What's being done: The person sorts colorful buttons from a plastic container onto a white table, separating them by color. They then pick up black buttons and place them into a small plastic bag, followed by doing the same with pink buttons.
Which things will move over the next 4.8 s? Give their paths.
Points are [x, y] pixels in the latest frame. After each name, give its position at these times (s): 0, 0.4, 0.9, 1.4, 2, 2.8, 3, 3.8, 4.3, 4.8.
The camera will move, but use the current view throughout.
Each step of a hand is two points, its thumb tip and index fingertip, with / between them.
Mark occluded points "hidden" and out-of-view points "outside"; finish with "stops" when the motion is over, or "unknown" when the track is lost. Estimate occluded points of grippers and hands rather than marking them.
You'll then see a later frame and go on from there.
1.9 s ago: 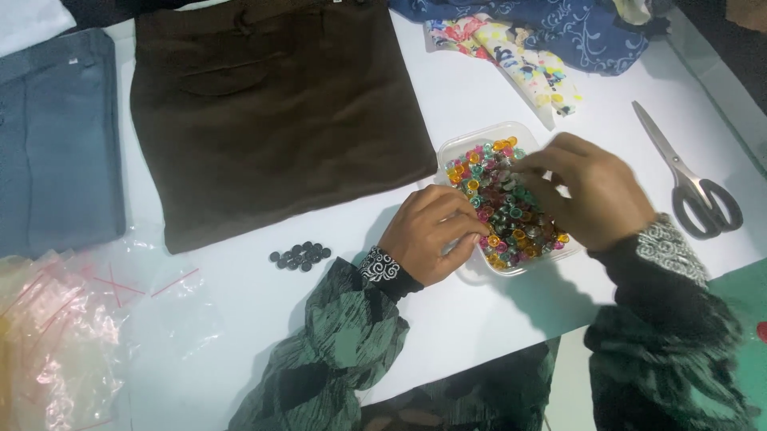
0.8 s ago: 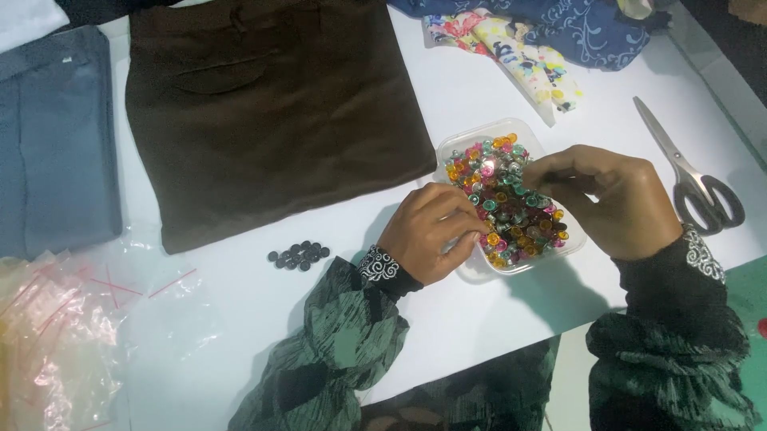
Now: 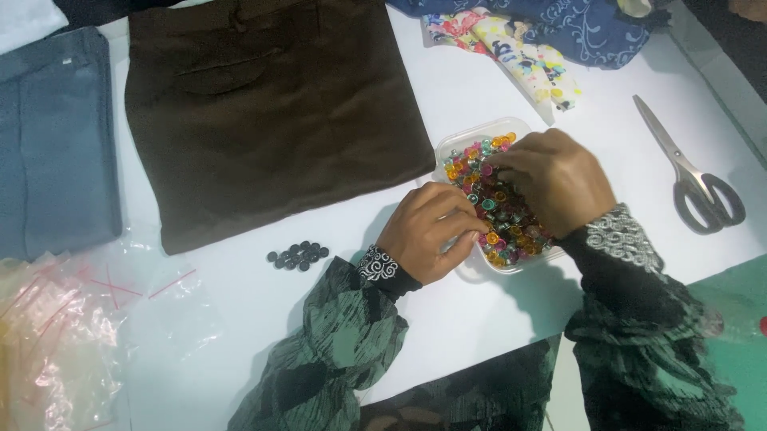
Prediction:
left hand: [476, 233]/[479, 231] [476, 228]/[482, 227] [474, 228]/[479, 225] [454, 248]/[460, 228] [312, 290]/[295, 225] [309, 280]/[294, 221] [309, 279]/[293, 220] [312, 281]/[295, 220] [313, 280]/[289, 215] [311, 280]/[288, 216]
right hand: [498, 164]/[495, 156] [506, 178]/[495, 164] [522, 181]/[512, 158] [476, 198]/[463, 174] [322, 237]/[314, 231] [329, 246]/[315, 236] [315, 256]/[298, 230] [313, 245]/[304, 233] [299, 259]/[286, 242] [304, 257]/[289, 235]

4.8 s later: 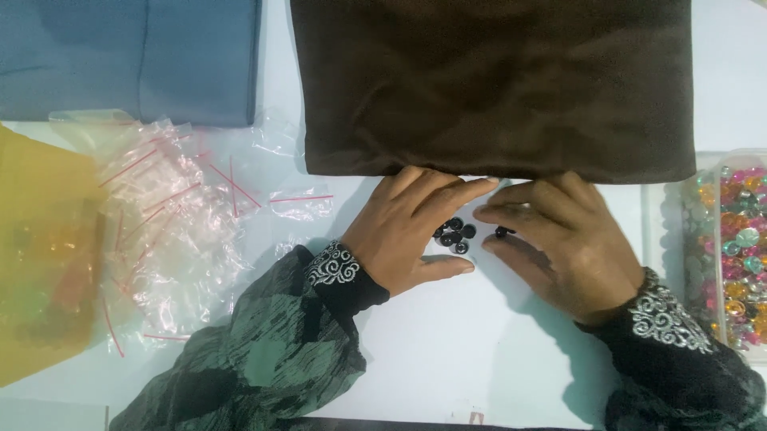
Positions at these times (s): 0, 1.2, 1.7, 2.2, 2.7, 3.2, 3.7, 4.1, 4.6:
bunch of black buttons: [457, 235] [440, 232] [439, 231] [435, 228] [473, 229] [492, 223] [486, 229] [488, 236] [488, 236]
left hand: [472, 268]/[489, 185] [455, 274]/[476, 181] [441, 267]/[472, 187] [438, 255]/[467, 189] [436, 245]/[463, 192] [445, 242]/[467, 198] [439, 234]/[465, 202] [437, 234]/[462, 200] [452, 248]/[469, 210]
right hand: [485, 243]/[481, 211] [454, 254]/[449, 227] [460, 244]/[459, 227] [468, 235]/[467, 222] [483, 250]/[477, 209] [529, 246]/[510, 191] [503, 256]/[485, 202] [507, 266]/[497, 196] [510, 250]/[513, 211]

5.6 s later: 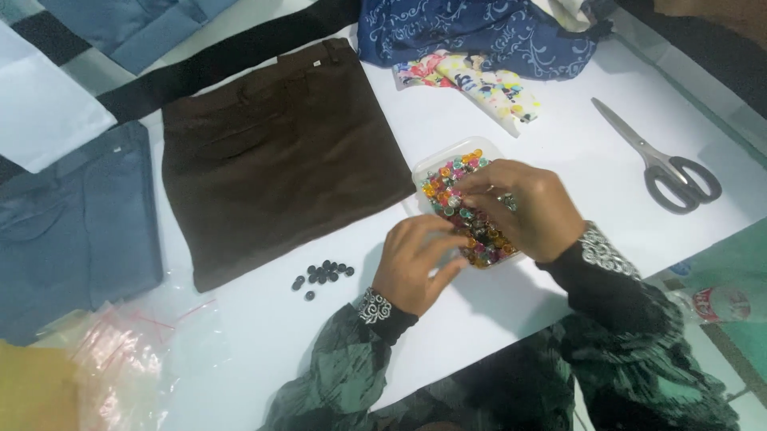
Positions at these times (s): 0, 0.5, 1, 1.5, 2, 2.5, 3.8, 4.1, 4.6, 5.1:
small clear zip bag: [204, 335] [204, 335] [204, 335] [204, 335] [200, 318] [212, 298] [273, 272] [273, 288] [274, 291] [277, 281]
left hand: [466, 258]/[465, 241] [465, 269]/[465, 261] [476, 269]/[480, 252] [308, 346]/[312, 310] [116, 340]/[116, 319] [125, 344]/[122, 323] [230, 284]/[226, 285] [237, 288]/[223, 294] [240, 289]/[220, 293] [220, 279]/[231, 279]
right hand: [465, 199]/[456, 185] [467, 202]/[457, 190] [464, 224]/[441, 197] [346, 300]/[327, 293] [172, 348]/[162, 328] [181, 331]/[178, 323] [225, 275]/[210, 274] [214, 284]/[202, 285] [220, 284]/[209, 281] [226, 269]/[215, 277]

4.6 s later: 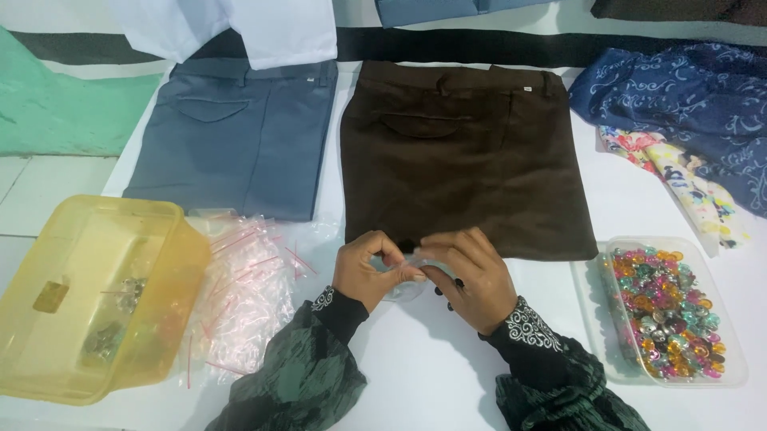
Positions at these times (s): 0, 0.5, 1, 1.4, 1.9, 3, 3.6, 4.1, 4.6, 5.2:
small clear zip bag: [410, 279] [417, 271] [407, 269] [409, 255] [403, 256] [397, 275] [385, 256] [411, 276] [420, 283] [427, 285]
left hand: [424, 272]/[400, 264] [415, 254]/[416, 257] [413, 260]/[400, 260] [408, 242]/[393, 258] [413, 271]/[402, 233] [409, 273]/[413, 245] [413, 257]/[411, 244] [440, 286]/[438, 271] [444, 298]/[444, 283] [448, 303]/[427, 303]
right hand: [420, 260]/[417, 254] [433, 249]/[425, 253] [418, 260]/[415, 256] [416, 267]/[416, 264] [404, 278]/[405, 274] [391, 303]/[389, 285] [463, 264]/[453, 246] [471, 299]/[464, 288] [488, 294]/[478, 283] [421, 293]/[412, 276]

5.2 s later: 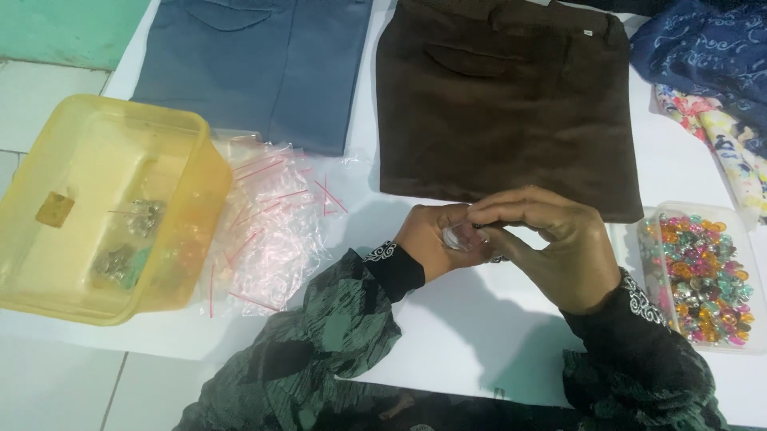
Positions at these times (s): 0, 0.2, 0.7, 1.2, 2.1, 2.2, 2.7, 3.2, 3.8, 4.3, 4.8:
bunch of black buttons: [497, 259] [497, 259] [497, 259] [491, 253] [483, 256] stops
small clear zip bag: [463, 235] [462, 237] [455, 227] [445, 214] [454, 225] [452, 225] [452, 222] [442, 210] [445, 212] [451, 224] [440, 211]
left hand: [492, 254]/[470, 251] [486, 244]/[474, 248] [491, 240]/[486, 227] [482, 225]/[478, 207] [483, 235]/[459, 236] [481, 237]/[469, 231] [490, 234]/[487, 219] [481, 217]/[474, 203] [481, 224]/[475, 207] [488, 237]/[482, 225] [480, 219]/[472, 210]
right hand: [479, 237]/[474, 218] [480, 234]/[472, 220] [509, 217]/[502, 209] [508, 249]/[494, 242] [462, 223]/[461, 209] [461, 219]/[456, 210] [479, 212]/[476, 203] [497, 258]/[483, 252] [506, 254]/[496, 248] [488, 210]/[485, 202] [492, 237]/[494, 223]

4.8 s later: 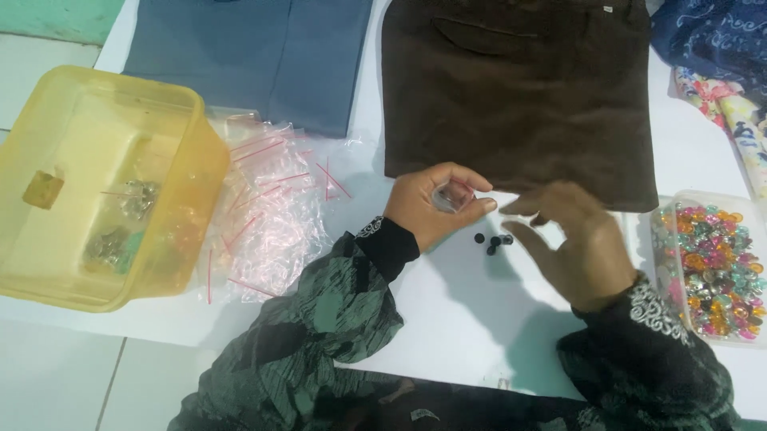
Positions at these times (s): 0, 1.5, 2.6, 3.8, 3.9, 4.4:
bunch of black buttons: [494, 242] [494, 242] [452, 209] [477, 220] stops
small clear zip bag: [451, 198] [450, 195] [453, 208] [477, 209] stops
left hand: [493, 207]/[484, 197] [489, 203]/[483, 194] [474, 212]/[485, 206] [491, 191]/[488, 187] [491, 197]/[487, 192] [487, 198]/[483, 193]
right hand: [505, 225]/[508, 210] [521, 199]/[511, 194] [465, 214]/[460, 196] [492, 203]/[492, 198] [496, 203]/[495, 201] [494, 197]/[494, 199]

